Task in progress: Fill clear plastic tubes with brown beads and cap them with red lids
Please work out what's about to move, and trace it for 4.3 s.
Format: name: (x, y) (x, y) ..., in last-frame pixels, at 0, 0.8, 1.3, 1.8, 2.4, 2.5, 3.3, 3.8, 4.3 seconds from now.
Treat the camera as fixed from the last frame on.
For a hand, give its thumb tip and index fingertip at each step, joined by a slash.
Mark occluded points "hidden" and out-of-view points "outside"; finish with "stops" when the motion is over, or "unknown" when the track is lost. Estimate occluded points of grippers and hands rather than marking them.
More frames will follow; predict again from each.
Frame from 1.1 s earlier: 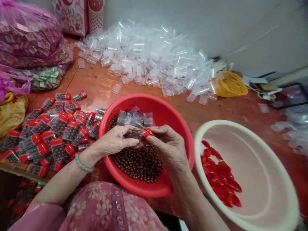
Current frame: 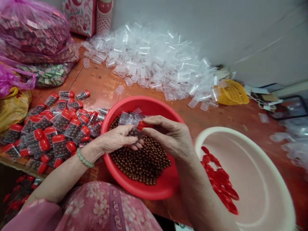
red plastic lid: (142, 126) (138, 125) (139, 128) (140, 130) (137, 132) (137, 131) (139, 133) (140, 130) (142, 131)
left hand: (144, 141)/(143, 137) (141, 139)/(150, 130) (136, 137)/(140, 137) (139, 139)/(142, 139) (137, 141)/(141, 140) (137, 141)/(142, 140) (138, 141)/(143, 140) (137, 139)/(140, 139) (138, 139)/(140, 138)
right hand: (143, 130)/(144, 123) (140, 129)/(143, 124) (141, 133)/(144, 128) (140, 135)/(145, 131) (129, 144)/(137, 125) (129, 144)/(136, 125) (143, 133)/(141, 126) (144, 126)/(139, 124) (147, 127)/(146, 123)

